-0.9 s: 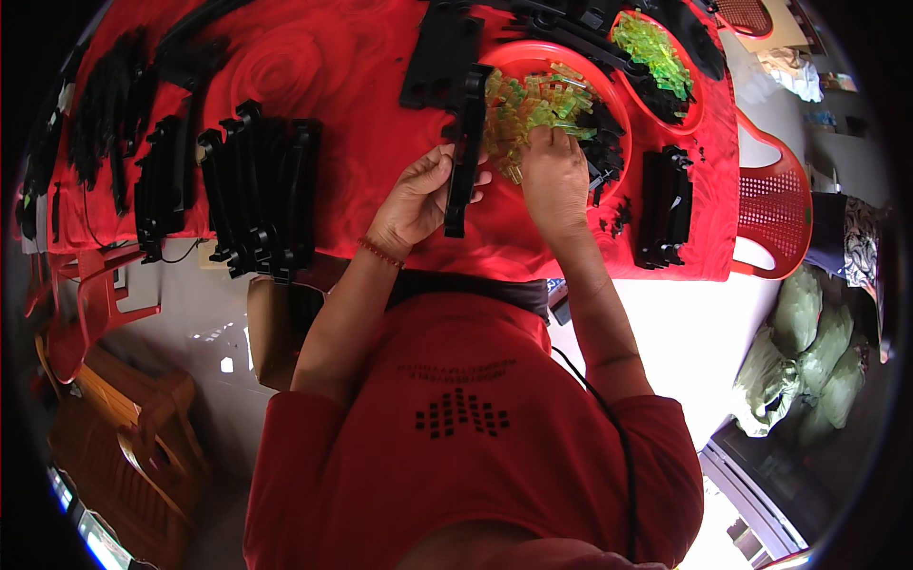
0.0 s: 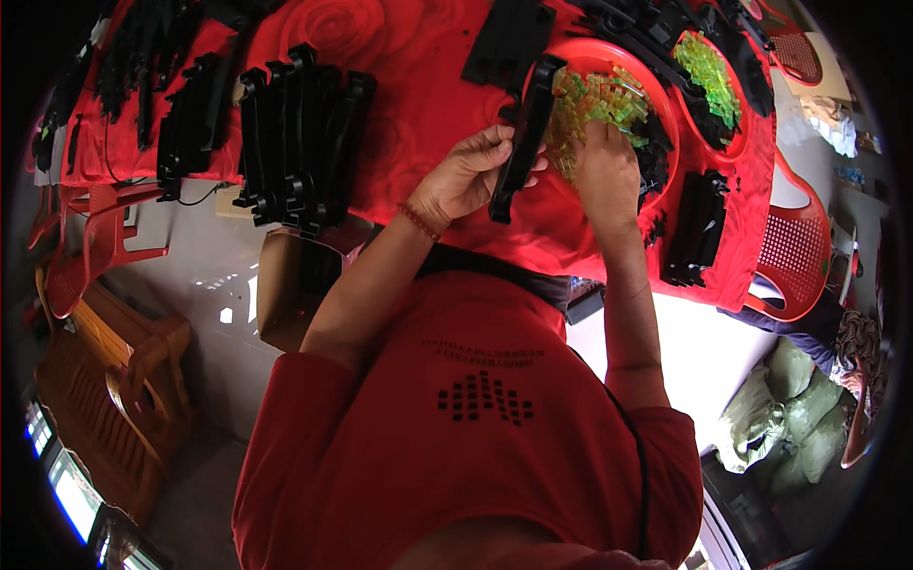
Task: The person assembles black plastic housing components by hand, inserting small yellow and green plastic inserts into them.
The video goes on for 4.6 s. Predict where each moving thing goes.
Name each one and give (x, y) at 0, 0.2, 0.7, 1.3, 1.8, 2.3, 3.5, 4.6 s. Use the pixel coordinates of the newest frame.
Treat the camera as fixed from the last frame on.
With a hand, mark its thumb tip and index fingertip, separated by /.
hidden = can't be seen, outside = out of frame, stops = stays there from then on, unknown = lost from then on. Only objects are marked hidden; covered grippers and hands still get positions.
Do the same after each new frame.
small translucent yellow insert: hidden hidden hidden (573, 119) (551, 123) (562, 103) hidden hidden
right hand: (585, 147)/(591, 135) (583, 144)/(591, 136) (585, 141)/(591, 133) (571, 123)/(575, 119) (549, 125)/(565, 124) (570, 114)/(574, 102) (538, 150)/(534, 125) (530, 147)/(543, 136)

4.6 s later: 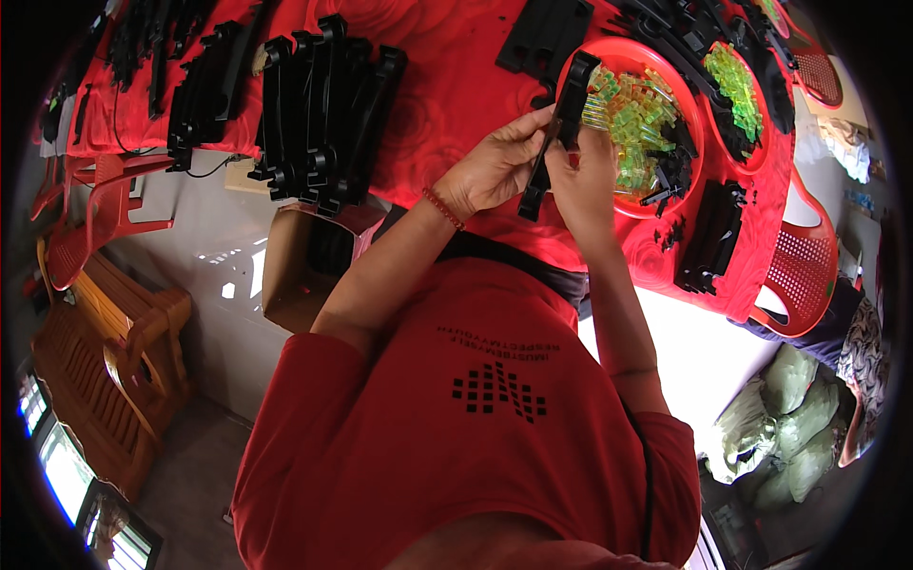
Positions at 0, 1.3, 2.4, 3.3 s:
right hand: (560, 140)/(573, 130) (555, 148)/(565, 127) (649, 209)/(666, 207) (654, 192)/(667, 199)

